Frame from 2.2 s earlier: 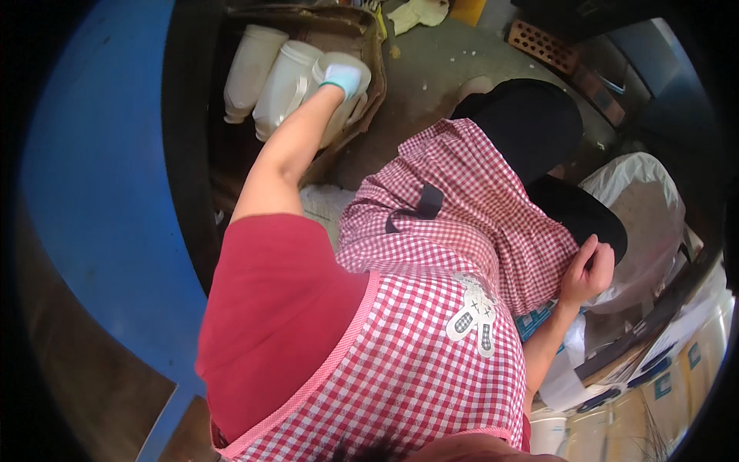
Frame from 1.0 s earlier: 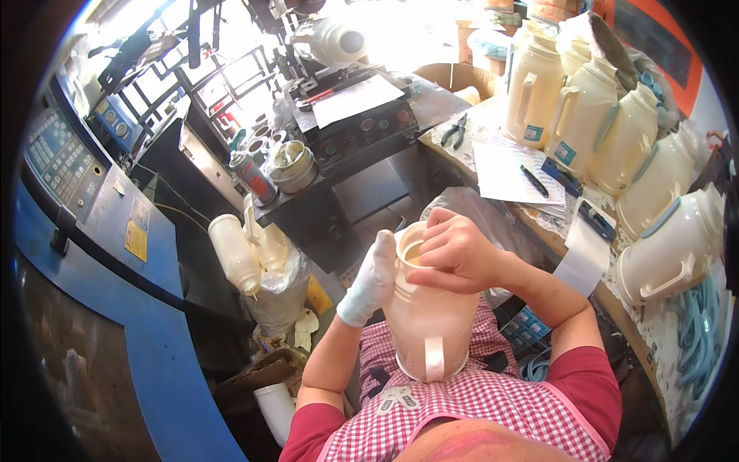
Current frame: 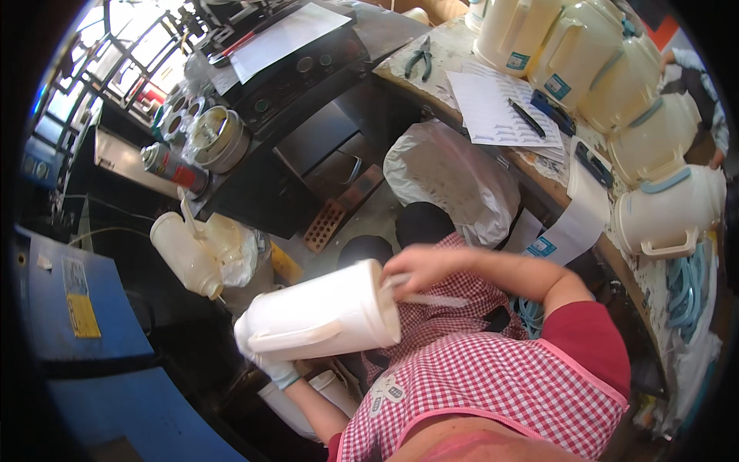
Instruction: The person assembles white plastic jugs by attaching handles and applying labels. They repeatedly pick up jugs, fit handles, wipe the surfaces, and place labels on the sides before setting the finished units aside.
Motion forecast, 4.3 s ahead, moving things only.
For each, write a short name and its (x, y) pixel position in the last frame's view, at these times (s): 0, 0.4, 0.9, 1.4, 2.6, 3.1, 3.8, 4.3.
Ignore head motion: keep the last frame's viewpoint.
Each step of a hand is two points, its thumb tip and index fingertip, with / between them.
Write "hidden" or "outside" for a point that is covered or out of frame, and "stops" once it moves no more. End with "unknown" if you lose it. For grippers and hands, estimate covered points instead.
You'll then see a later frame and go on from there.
white plastic jug with handle: (321, 314) (264, 302) (251, 299) (286, 301) (322, 307) (376, 289) (399, 266) (399, 266)
translucent plastic ring: hidden hidden hidden (440, 216) (356, 310) hidden hidden hidden
strip of blue labels on white backing: (574, 225) (574, 225) (574, 225) (574, 225) (574, 225) (574, 225) (562, 221) (657, 268)
black and blue tool with pale center: (593, 165) (593, 165) (593, 165) (593, 165) hidden (586, 161) (636, 215) (636, 215)
left hand: (253, 330)/(243, 316) (190, 351)/(178, 328) (215, 300)/(190, 287) (313, 296)/(259, 272) (368, 314)/(331, 275) (327, 188)/(307, 202) (556, 199)/(563, 196) (692, 215)/(693, 186)
right hand: (396, 297)/(383, 285) (413, 126)/(404, 129) (428, 190)/(429, 187) (453, 210)/(443, 204) (411, 340)/(393, 330) (591, 182)/(596, 166) (606, 218)/(613, 197) (686, 272)/(685, 248)

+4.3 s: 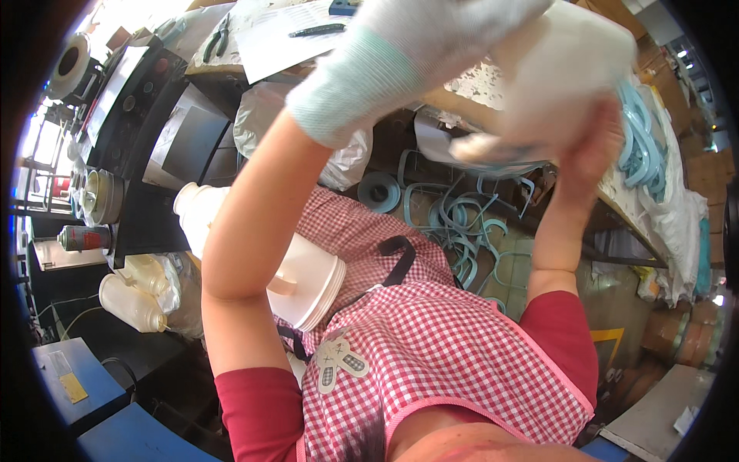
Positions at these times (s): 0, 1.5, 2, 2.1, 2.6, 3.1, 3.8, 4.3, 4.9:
white plastic jug with handle: (277, 263) (277, 263) (277, 263) (277, 263) (277, 263) (265, 255) (269, 268) (270, 271) (263, 260)
strip of blue labels on white backing: (543, 98) (449, 97) (451, 97) (450, 96) (434, 122) stops
black and blue tool with pale center: (510, 65) (510, 65) (509, 67) (502, 57) (439, 47) stops
blue barcode label: hidden hidden hidden hidden (455, 86) (453, 75) (324, 265) (319, 270) (316, 281)
left hand: outside (441, 138)/(435, 93) (444, 139)/(434, 97) (441, 135)/(430, 94) (393, 135)/(393, 91) (211, 222)/(226, 220) (198, 224)/(222, 218) (199, 229)/(222, 230) (205, 228)/(221, 221)
right hand: (602, 94)/(587, 68) (352, 21)/(355, 10) (490, 68)/(502, 55) (481, 56)/(490, 41) (443, 77)/(447, 64) (445, 71)/(448, 64) (322, 264)/(321, 245) (319, 271)/(316, 250) (267, 273)/(261, 262)

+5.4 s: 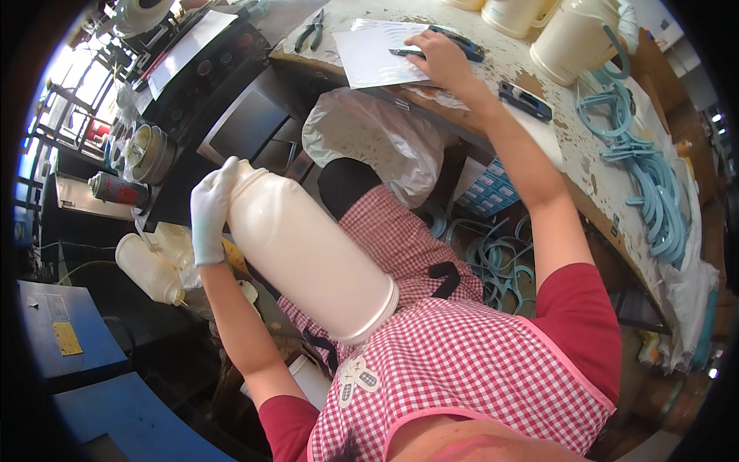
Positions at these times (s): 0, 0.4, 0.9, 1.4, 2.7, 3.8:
white plastic jug with handle: (309, 254) (317, 257) (314, 249) (317, 254) (312, 250) (187, 164)
black utility knife: (408, 53) (418, 66) (403, 72) (325, 208) (334, 157) hidden
small clear logo sticker: hidden hidden hidden (302, 227) (293, 243) hidden
white plastic jug: (141, 14) (141, 14) hidden hidden hidden (124, 7)
left hand: (231, 161)/(242, 172) (259, 168)/(256, 186) (233, 190)/(229, 189) (285, 241)/(281, 244) (236, 236)/(225, 223) (189, 277)/(223, 234)
right hand: (408, 55)/(407, 46) (413, 64)/(421, 64) (382, 76)/(404, 68) (308, 220)/(324, 210) (317, 173)/(329, 148) (155, 7)/outside

